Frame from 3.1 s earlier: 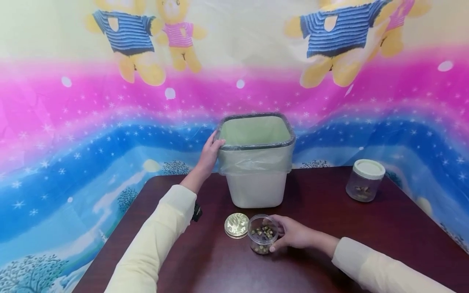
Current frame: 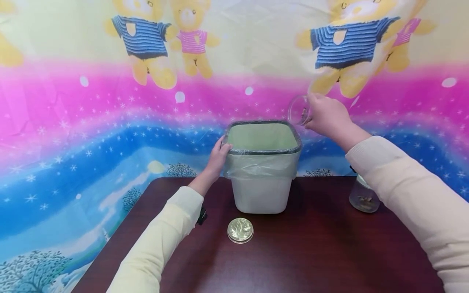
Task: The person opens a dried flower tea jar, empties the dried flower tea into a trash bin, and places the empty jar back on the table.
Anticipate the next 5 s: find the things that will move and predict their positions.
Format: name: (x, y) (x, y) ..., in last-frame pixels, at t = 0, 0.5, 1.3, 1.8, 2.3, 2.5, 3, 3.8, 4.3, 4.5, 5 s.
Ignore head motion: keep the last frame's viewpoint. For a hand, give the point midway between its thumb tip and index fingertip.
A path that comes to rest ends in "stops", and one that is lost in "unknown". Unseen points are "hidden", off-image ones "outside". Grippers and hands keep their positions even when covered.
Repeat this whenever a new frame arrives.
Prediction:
small clear plastic jar: (302, 112) (296, 112) (289, 116) (287, 117) (285, 118) (284, 118) (281, 117) (279, 117) (273, 119) stops
right hand: (310, 113) (304, 109) (295, 111) (292, 114) (290, 115) (287, 115) (282, 116) (274, 115) (268, 125) stops

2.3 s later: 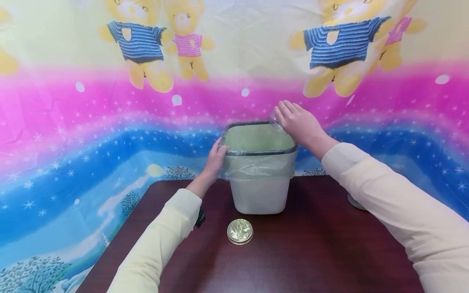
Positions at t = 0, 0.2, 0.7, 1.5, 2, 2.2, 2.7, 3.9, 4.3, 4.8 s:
small clear plastic jar: (281, 118) (280, 118) (277, 118) (275, 117) (269, 120) (267, 120) (267, 120) (268, 118) (273, 113) (279, 111)
right hand: (285, 115) (283, 115) (278, 116) (270, 116) (264, 126) (263, 127) (264, 126) (266, 119) (273, 112) (283, 107)

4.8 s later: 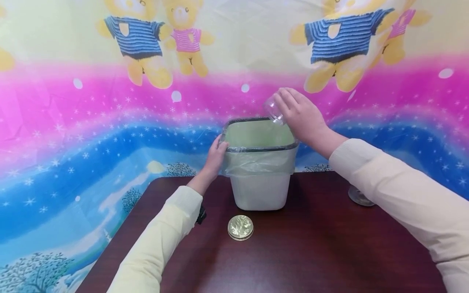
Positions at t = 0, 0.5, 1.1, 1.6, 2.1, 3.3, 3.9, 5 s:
small clear plastic jar: (279, 107) (291, 107) (307, 114) (316, 125) (318, 142) (301, 191) (300, 205) (303, 213)
right hand: (283, 104) (301, 105) (312, 115) (321, 125) (323, 146) (306, 191) (304, 207) (310, 215)

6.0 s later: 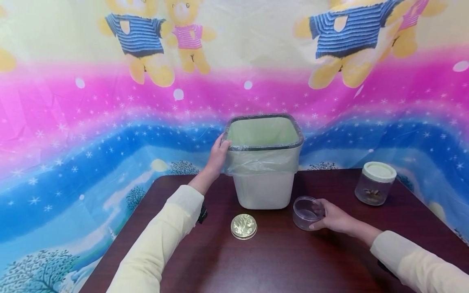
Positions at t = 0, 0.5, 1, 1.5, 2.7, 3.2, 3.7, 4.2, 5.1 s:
tall clear jar with pale green lid: (375, 183) (375, 183) (375, 183) (375, 183) (375, 184) (375, 183) (375, 183) (374, 184) (367, 188)
right hand: (314, 216) (315, 212) (325, 184) (360, 158) (382, 175) (381, 177) (379, 179) (380, 180) (372, 183)

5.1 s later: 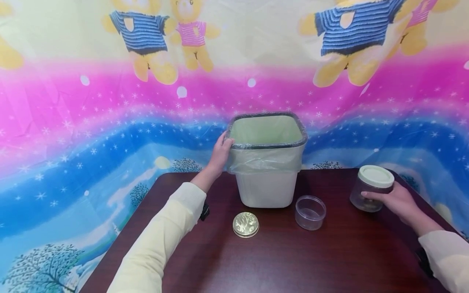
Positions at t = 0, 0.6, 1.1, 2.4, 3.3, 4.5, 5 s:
tall clear jar with pale green lid: (372, 188) (359, 198) (350, 210) (313, 235) (283, 244) (276, 238) (276, 238)
left hand: (232, 133) (231, 133) (232, 133) (232, 131) (227, 133) (220, 166) (233, 181)
right hand: (377, 183) (364, 195) (355, 208) (316, 232) (284, 239) (277, 236) (278, 237)

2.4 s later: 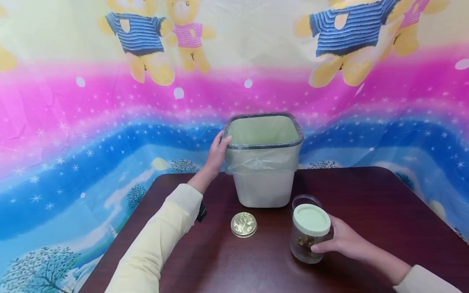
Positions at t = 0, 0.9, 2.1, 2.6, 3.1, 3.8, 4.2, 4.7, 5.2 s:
tall clear jar with pale green lid: (310, 234) (281, 243) (274, 237) stops
left hand: (229, 132) (224, 134) (217, 166) (230, 181) (257, 208) (271, 229) (274, 230) stops
right hand: (313, 230) (282, 238) (274, 235) stops

